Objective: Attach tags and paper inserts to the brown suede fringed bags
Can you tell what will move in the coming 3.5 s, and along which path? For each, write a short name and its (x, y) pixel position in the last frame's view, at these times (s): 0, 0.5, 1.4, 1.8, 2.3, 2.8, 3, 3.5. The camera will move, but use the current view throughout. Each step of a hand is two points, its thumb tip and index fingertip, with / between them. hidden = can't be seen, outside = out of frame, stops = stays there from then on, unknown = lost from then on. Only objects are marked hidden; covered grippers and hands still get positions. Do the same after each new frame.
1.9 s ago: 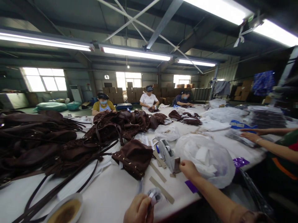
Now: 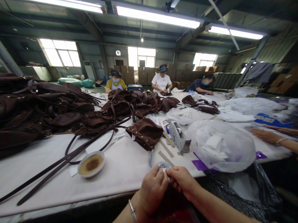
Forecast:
coiled strap in white wrapping: (163, 168) (163, 168) (164, 165) (159, 163) (129, 154) stops
left hand: (167, 181)/(168, 176) (166, 177)/(167, 178) (160, 171)/(162, 167) (158, 169)/(160, 167) (127, 155)/(127, 150) (128, 131)/(129, 130) (128, 131)/(129, 132) (134, 143)/(135, 145)
right hand: (165, 169)/(170, 176) (164, 173)/(168, 177) (162, 167)/(164, 173) (159, 165)/(160, 173) (154, 172)/(152, 172) (147, 167)/(142, 160) (153, 154)/(151, 154) (147, 146)/(144, 146)

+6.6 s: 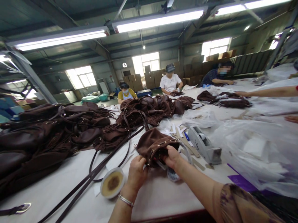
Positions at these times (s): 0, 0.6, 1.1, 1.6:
brown suede drawstring bag: (156, 146) (159, 146) (159, 152) (159, 152)
brown strap with gold buckle: hidden hidden (157, 197) outside
left hand: (147, 165)/(149, 164) (161, 168)/(160, 164) (165, 193)/(159, 187) unknown

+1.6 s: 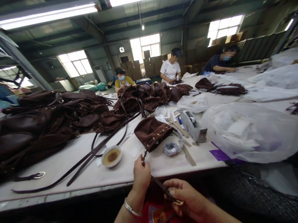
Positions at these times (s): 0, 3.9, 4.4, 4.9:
brown strap with gold buckle: (161, 185) hidden hidden (158, 162)

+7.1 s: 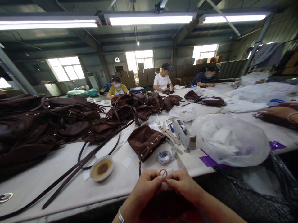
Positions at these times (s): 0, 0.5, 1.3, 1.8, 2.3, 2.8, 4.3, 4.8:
brown strap with gold buckle: (162, 175) (164, 180) (162, 176) (160, 174) (160, 171) (158, 170) (155, 177) (155, 176)
white tissue paper sleeve: (169, 174) (171, 167) (167, 170) (169, 162) (170, 162) (167, 161) (167, 164) (166, 164)
left hand: (167, 174)/(165, 185) (169, 178)/(166, 190) (165, 173)/(163, 186) (160, 181)/(161, 184) (159, 173)/(159, 184) (159, 173)/(162, 167) (151, 183)/(155, 184) (151, 181)/(154, 174)
right hand: (164, 180)/(166, 189) (170, 164)/(174, 172) (168, 168)/(169, 178) (166, 164)/(166, 171) (164, 166)/(166, 176) (161, 169)/(167, 177) (164, 176)/(161, 181) (164, 177)/(161, 182)

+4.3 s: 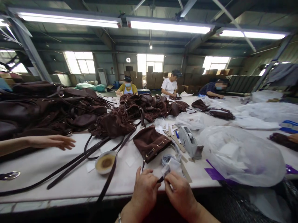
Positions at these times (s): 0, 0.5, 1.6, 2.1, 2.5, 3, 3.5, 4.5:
brown strap with gold buckle: (161, 180) (160, 179) (152, 178) (158, 181) (158, 182) (152, 180) (153, 179) hidden
white tissue paper sleeve: (173, 168) (172, 169) (155, 171) (155, 176) (154, 178) (150, 173) (151, 174) (144, 164)
left hand: (156, 185)/(159, 187) (156, 183)/(160, 177) (142, 179)/(145, 181) (142, 176)/(145, 178) (146, 169)/(149, 171) (143, 163)/(145, 167) (151, 163)/(149, 166) (152, 181)/(155, 175)
right hand: (169, 180)/(166, 185) (169, 181)/(165, 186) (163, 174)/(159, 173) (173, 188)/(168, 180) (170, 192)/(171, 197) (159, 186)/(160, 191) (158, 186)/(156, 181) (156, 182)/(159, 183)

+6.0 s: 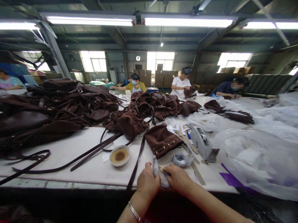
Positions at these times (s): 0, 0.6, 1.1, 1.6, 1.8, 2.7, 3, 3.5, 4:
brown strap with gold buckle: (161, 175) (161, 178) (154, 174) (154, 171) (159, 174) (151, 175) (152, 175) (157, 172) (159, 177)
white tissue paper sleeve: (161, 175) (161, 178) (154, 174) (154, 171) (159, 174) (151, 175) (152, 175) (157, 172) (159, 177)
left hand: (156, 174)/(152, 166) (153, 176)/(155, 173) (153, 176)/(155, 174) (157, 176)/(154, 171) (152, 174)/(153, 174) (146, 173)/(148, 170) (148, 171)/(148, 174) (148, 169)/(151, 171) (154, 170)/(157, 174)
right hand: (169, 176)/(165, 176) (169, 179)/(165, 183) (156, 176)/(157, 178) (158, 175)/(156, 177) (159, 168)/(153, 166) (153, 173)/(155, 171) (154, 172)/(156, 171) (158, 171)/(159, 171) (161, 173)/(157, 174)

